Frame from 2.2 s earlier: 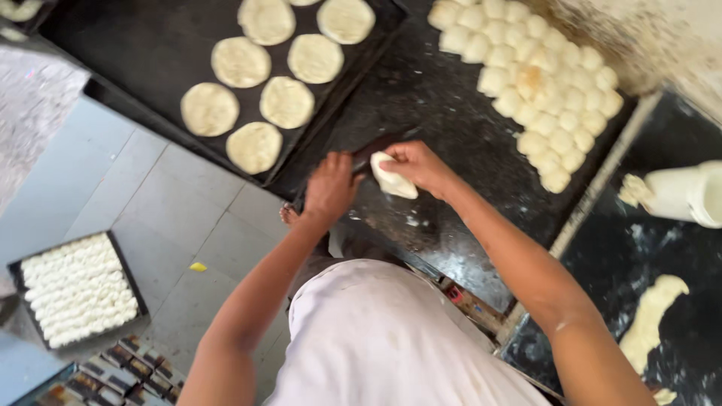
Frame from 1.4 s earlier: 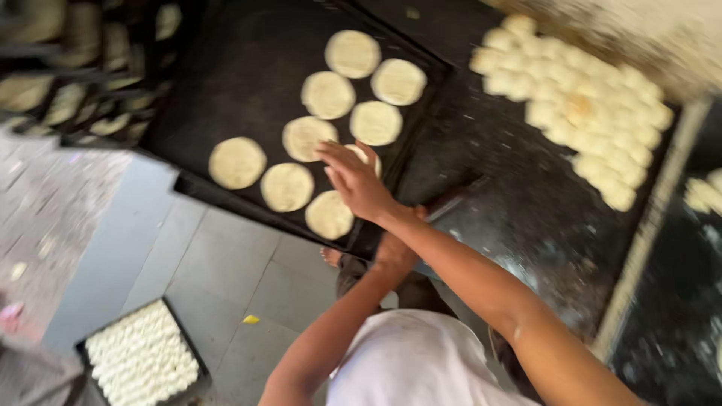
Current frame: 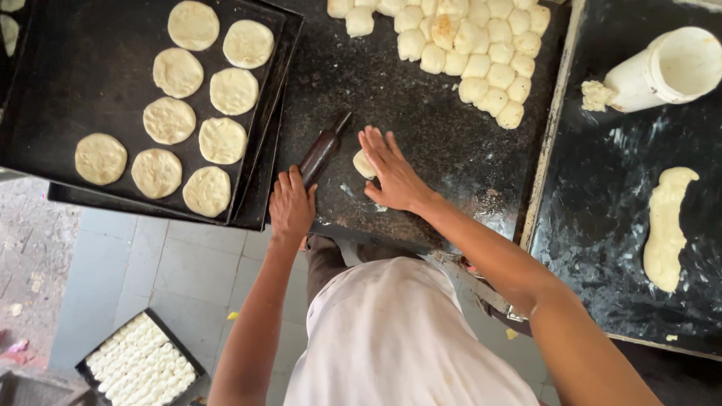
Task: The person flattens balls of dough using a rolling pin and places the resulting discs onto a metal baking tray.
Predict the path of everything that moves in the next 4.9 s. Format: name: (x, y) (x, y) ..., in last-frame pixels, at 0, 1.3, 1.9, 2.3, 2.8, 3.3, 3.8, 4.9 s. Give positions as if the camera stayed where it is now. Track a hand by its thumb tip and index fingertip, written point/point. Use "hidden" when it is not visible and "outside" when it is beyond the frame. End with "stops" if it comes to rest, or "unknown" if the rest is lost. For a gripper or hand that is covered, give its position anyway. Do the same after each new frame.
dark wooden rolling pin: (319, 153) (300, 151) (334, 143) (324, 137) (315, 140) (319, 150) (337, 130) (301, 141)
piece of pale dough: (365, 164) (352, 170) (102, 113) (98, 99) stops
piece of pale dough: (360, 21) (360, 21) (360, 21) (360, 21) (374, 126) (361, 156) (358, 160) (336, 168)
left hand: (314, 182)/(292, 164) (300, 176)/(276, 165) (322, 189)/(318, 177) (305, 181)/(296, 166) (309, 173)/(287, 149) (314, 180)/(292, 160) (334, 149)/(312, 132) (298, 169)/(280, 155)
right hand: (367, 183)/(365, 137) (343, 165)/(346, 155) (103, 100)/(69, 90) (181, 86)/(167, 67) (374, 133)/(366, 116) (370, 155)/(357, 127) (344, 160)/(349, 145) (303, 158)/(302, 157)

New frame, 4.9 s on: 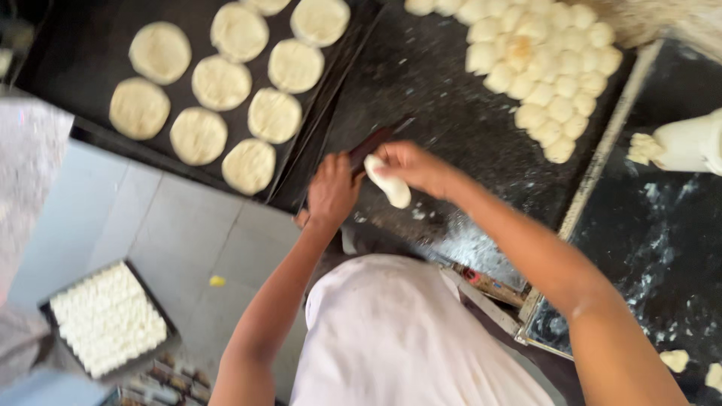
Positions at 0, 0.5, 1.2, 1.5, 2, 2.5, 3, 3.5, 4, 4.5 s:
dark wooden rolling pin: (365, 150) (367, 152) (370, 155) (378, 155) (383, 152) (384, 151) (391, 149) (391, 150) (385, 157) (416, 181)
piece of pale dough: (388, 182) (183, 1) stops
piece of pale dough: hidden hidden (447, 111) (437, 182) (432, 182) (435, 182) (444, 174) (444, 174) (422, 186) (426, 195)
left hand: (355, 177)/(342, 158) (355, 187)/(352, 168) (362, 180)/(345, 153) (367, 183)/(349, 159) (373, 182)/(355, 158) (371, 180)/(356, 151) (374, 180)/(364, 147) (374, 182)/(363, 150) (369, 186)/(359, 155) (406, 197)/(388, 169)
right hand: (373, 171)/(371, 170) (211, 1)/outside (452, 135)/(444, 114) (437, 192)/(443, 179) (419, 188)/(424, 191) (430, 170)/(431, 169) (449, 273)/(454, 271) (434, 226)/(449, 219) (419, 208)/(420, 169) (463, 166)/(462, 159)

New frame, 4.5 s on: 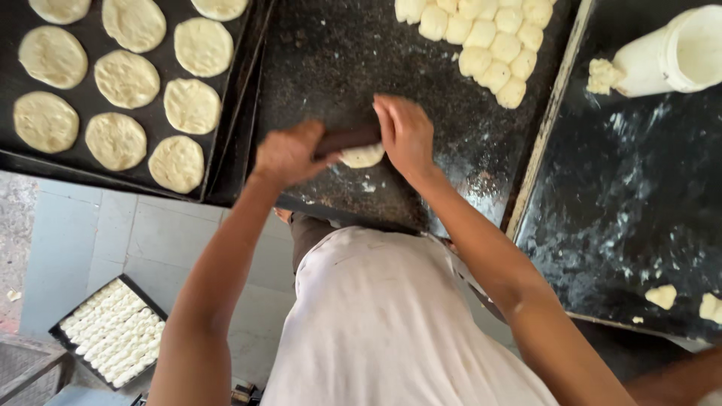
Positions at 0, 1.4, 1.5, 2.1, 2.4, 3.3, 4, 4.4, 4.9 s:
dark wooden rolling pin: (343, 139) hidden hidden (310, 128) (309, 122) (321, 121) (349, 180) (290, 148) (294, 141)
piece of pale dough: (362, 152) outside outside outside stops
piece of pale dough: hidden hidden hidden (430, 13) (379, 121) (367, 138) (355, 150) (336, 160) outside
left hand: (340, 158)/(317, 132) (290, 153)/(272, 132) (292, 154)/(275, 134) (302, 154)/(279, 132) (307, 148)/(279, 129) (326, 146)/(296, 135) (349, 187)/(333, 154) (292, 165)/(265, 150) (309, 172)/(306, 157)
right hand: (382, 111)/(381, 104) outside unknown

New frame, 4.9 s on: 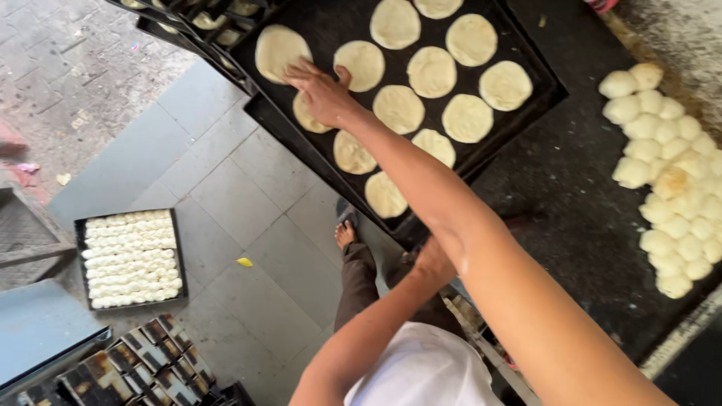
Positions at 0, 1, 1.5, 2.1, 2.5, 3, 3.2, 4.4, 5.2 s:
dark wooden rolling pin: (490, 222) (505, 216) (506, 218) (505, 221) (518, 221) (534, 227) (518, 282) hidden (508, 205)
piece of pale dough: (282, 53) (313, 48) stops
piece of pale dough: hidden (594, 191) (517, 216) (493, 233) (497, 238) (350, 16) stops
left hand: (466, 244)/(469, 231) (490, 236)/(480, 210) (488, 240)/(478, 214) (489, 242)/(479, 216) (509, 240)/(494, 216) (539, 229)/(519, 200) (506, 284)/(511, 252) (465, 243)/(469, 227) (494, 227)/(482, 200)
right hand: (304, 62)/(287, 53) (618, 234)/(623, 219) (558, 264)/(559, 240) (542, 271)/(543, 243) (511, 271)/(531, 255) (575, 215)/(572, 212) (574, 270)/(579, 259) (445, 119)/(435, 119) (573, 262)/(572, 253)

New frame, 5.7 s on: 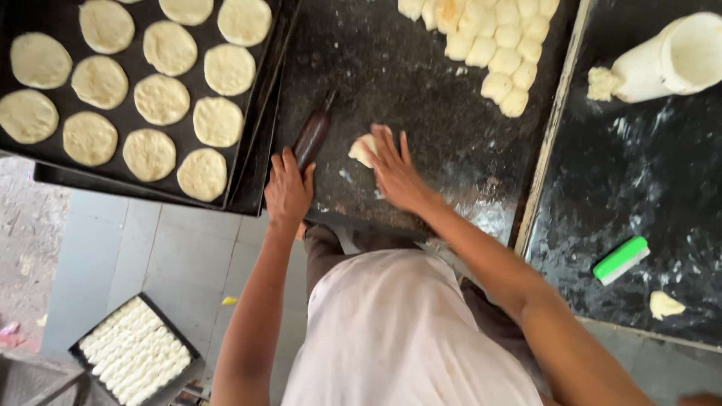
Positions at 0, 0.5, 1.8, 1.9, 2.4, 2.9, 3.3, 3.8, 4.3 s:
dark wooden rolling pin: (310, 138) (315, 132) (328, 162) (308, 137) (305, 142) (311, 139) (317, 137) (324, 133) (330, 139)
piece of pale dough: (365, 149) (360, 152) (349, 139) (349, 146) (64, 45) (18, 17) (64, 15) stops
piece of pale dough: hidden hidden hidden hidden hidden hidden hidden (512, 67) (392, 113)
left hand: (312, 161)/(285, 146) (317, 163)/(290, 145) (327, 177)/(315, 151) (310, 159)/(287, 140) (309, 166)/(288, 142) (307, 169)/(301, 147) (314, 169)/(309, 147) (323, 161)/(300, 140) (330, 165)/(306, 146)
right hand: (377, 160)/(365, 132) (368, 176)/(346, 145) (377, 130)/(386, 105) (350, 128)/(358, 112) (87, 38)/(82, 30) outside/(3, 10) (195, 51)/(200, 50) (500, 69)/(502, 45) (400, 123)/(387, 111)

